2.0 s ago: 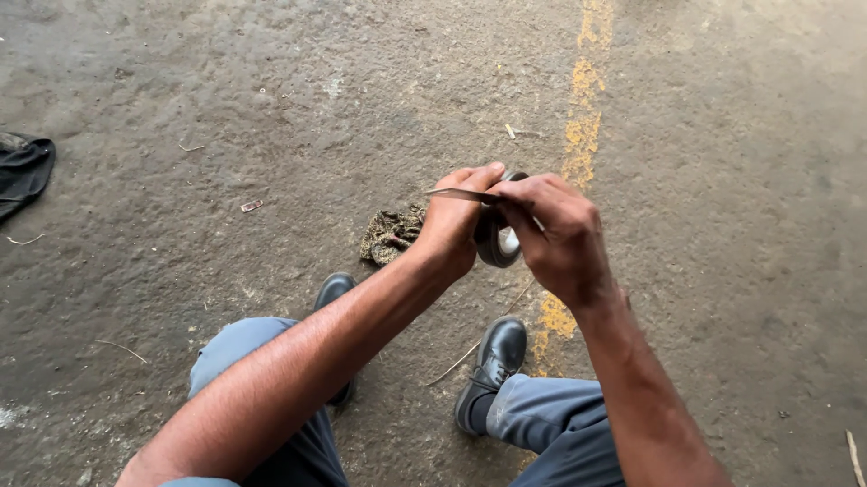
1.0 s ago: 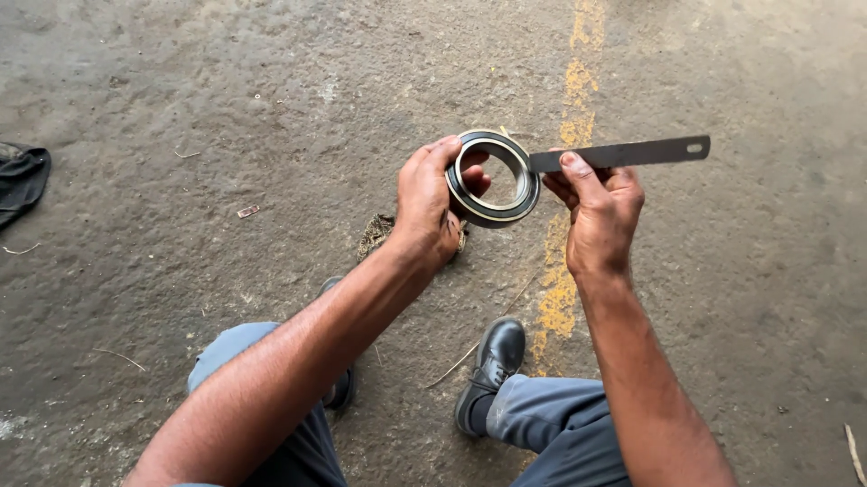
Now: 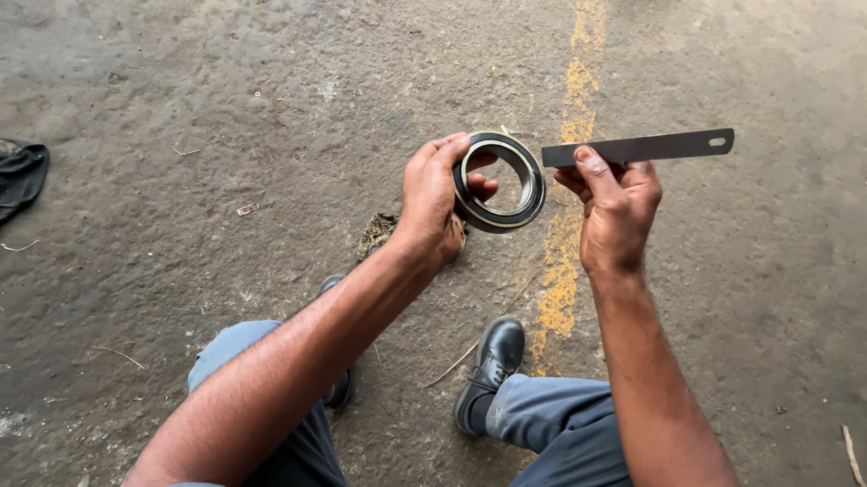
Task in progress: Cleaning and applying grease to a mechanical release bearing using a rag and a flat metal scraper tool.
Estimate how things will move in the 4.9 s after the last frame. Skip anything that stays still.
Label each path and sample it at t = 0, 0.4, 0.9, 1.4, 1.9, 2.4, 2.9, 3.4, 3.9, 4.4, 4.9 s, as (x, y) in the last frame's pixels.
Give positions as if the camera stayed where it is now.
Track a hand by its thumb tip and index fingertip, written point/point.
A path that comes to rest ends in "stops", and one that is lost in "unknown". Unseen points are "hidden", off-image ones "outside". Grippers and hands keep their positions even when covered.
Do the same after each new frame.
metal ring release bearing: (499, 181) (502, 186) (493, 172) (495, 169) (493, 166) (473, 148) (450, 134) (493, 172) stops
flat metal scraper blade: (638, 147) (628, 147) (624, 156) (630, 154) (623, 156) (580, 174) (558, 232) (633, 163) (628, 160) (620, 162) (626, 157)
left hand: (458, 139)/(466, 137) (471, 137)/(478, 133) (454, 131)/(460, 125) (453, 130)/(460, 121) (452, 129)/(460, 120) (429, 123)/(432, 119) (395, 117)/(405, 116) (448, 143)/(456, 144) (448, 140)/(449, 138) (450, 139)/(450, 136) (461, 136)/(459, 130)
right hand: (586, 149)/(590, 148) (576, 152)/(581, 150) (571, 157)/(577, 161) (583, 151)/(588, 149) (575, 155)/(581, 154) (540, 173)/(546, 180) (512, 215)/(511, 224) (582, 156)/(593, 144) (582, 161)/(593, 147) stops

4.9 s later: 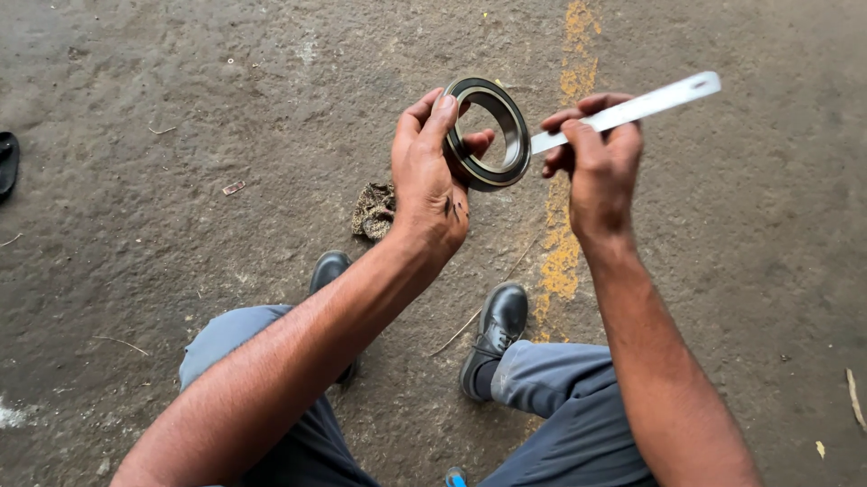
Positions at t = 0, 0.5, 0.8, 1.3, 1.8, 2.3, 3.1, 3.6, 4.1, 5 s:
metal ring release bearing: (486, 134) (486, 139) (484, 141) (491, 149) (496, 154) (504, 162) (514, 192) (511, 204) (506, 211) (496, 178)
flat metal scraper blade: (626, 112) (618, 115) (607, 110) (602, 109) (611, 103) (626, 101) (608, 100) (587, 117) (560, 146) (611, 99)
left hand: (443, 98)/(442, 91) (452, 104)/(447, 96) (457, 106)/(451, 96) (474, 116)/(464, 101) (483, 121)/(473, 105) (486, 124)/(481, 113) (496, 141)/(511, 149) (478, 126)/(505, 161) (481, 128)/(514, 167) (483, 130)/(489, 129)
right hand: (573, 123)/(585, 104) (569, 125)/(578, 109) (556, 127)/(563, 113) (551, 124)/(547, 131) (560, 120)/(559, 122) (574, 113)/(570, 115) (555, 124)/(554, 121) (533, 140)/(534, 135) (510, 165)/(508, 159) (575, 121)/(568, 125)

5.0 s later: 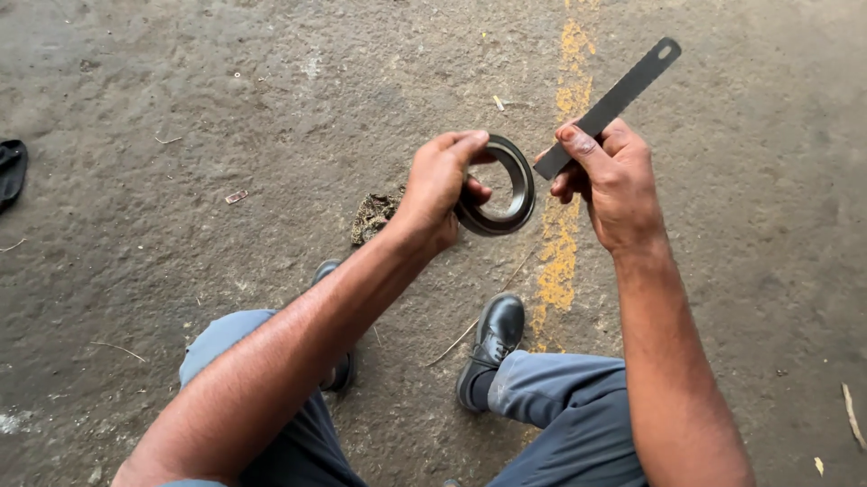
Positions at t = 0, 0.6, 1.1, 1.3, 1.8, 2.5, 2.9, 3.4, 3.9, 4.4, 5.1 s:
metal ring release bearing: (494, 184) (491, 179) (493, 173) (491, 170) (481, 157) (478, 152) (474, 143) (442, 142) (452, 146) (464, 149) (501, 158)
flat metal scraper blade: (607, 108) (579, 110) (580, 112) (578, 112) (534, 127) (513, 121) (521, 114) (528, 127) (442, 247) (428, 271) (428, 271)
dirty olive-brown rag: (410, 203) (410, 203) (410, 203) (410, 203) (410, 203) (410, 203) (410, 203) (410, 203) (410, 203) (451, 162) (513, 100)
left hand: (482, 137)/(488, 137) (478, 128)/(480, 125) (497, 131)/(487, 116) (493, 127)/(485, 109) (470, 110)/(463, 94) (463, 109)/(460, 100) (465, 112)/(455, 99) (421, 103)/(411, 100) (427, 108)/(420, 103) (439, 113)/(435, 107) (472, 110)/(472, 93)
right hand: (571, 129)/(565, 133) (544, 147)/(544, 152) (542, 144)/(547, 152) (541, 144)/(542, 151) (517, 170)/(514, 167) (493, 174)/(488, 171) (495, 157)/(482, 156) (529, 145)/(513, 154) (450, 264)/(445, 263) (418, 224)/(419, 216) (520, 106)/(513, 88)

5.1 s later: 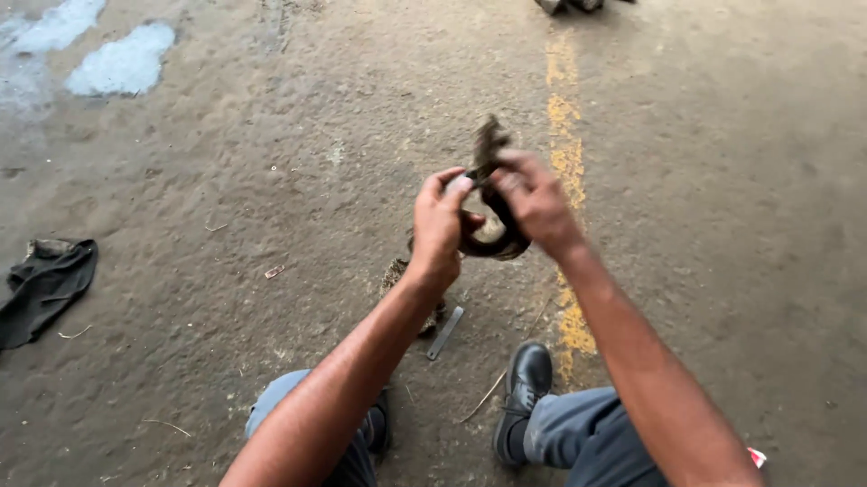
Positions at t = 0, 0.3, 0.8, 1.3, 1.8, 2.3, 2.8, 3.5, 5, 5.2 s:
metal ring release bearing: (490, 216) (480, 201) (442, 155) (475, 180) (542, 145) (506, 238) (489, 272) (482, 260) (537, 205) (526, 210)
dirty olive-brown rag: (493, 169) (497, 220) (470, 265) (489, 220) (492, 219) (477, 195) (472, 228) (475, 220) (550, 169) (528, 170)
left hand: (461, 180)/(460, 167) (462, 168)/(461, 154) (399, 131)/(396, 120) (434, 140)/(438, 128) (479, 172)/(496, 183) (428, 115)/(471, 131) (456, 135)/(495, 138) (457, 162)/(487, 182) (502, 173)/(514, 160) (514, 178)/(510, 142)
right hand: (498, 173)/(492, 160) (514, 164)/(490, 171) (490, 213)/(481, 222) (536, 147)/(502, 155) (602, 125)/(579, 126) (536, 166)/(508, 197) (463, 242)/(466, 253) (460, 228)/(459, 237) (566, 153)/(546, 160) (553, 166)/(533, 170)

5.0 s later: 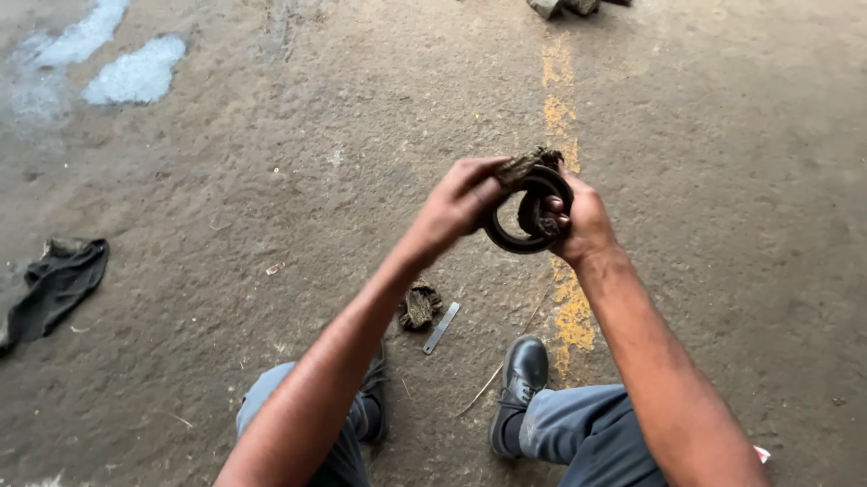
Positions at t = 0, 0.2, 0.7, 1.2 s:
metal ring release bearing: (527, 210) (516, 215) (488, 216) (458, 179)
dirty olive-brown rag: (534, 173) (512, 175) (514, 165) (471, 155)
left hand: (489, 180)/(501, 167) (499, 185)/(494, 149) (483, 174)/(482, 173) (413, 149)/(434, 160)
right hand: (553, 157)/(534, 165) (543, 171)/(522, 176) (544, 148)/(535, 176) (514, 165)/(501, 193)

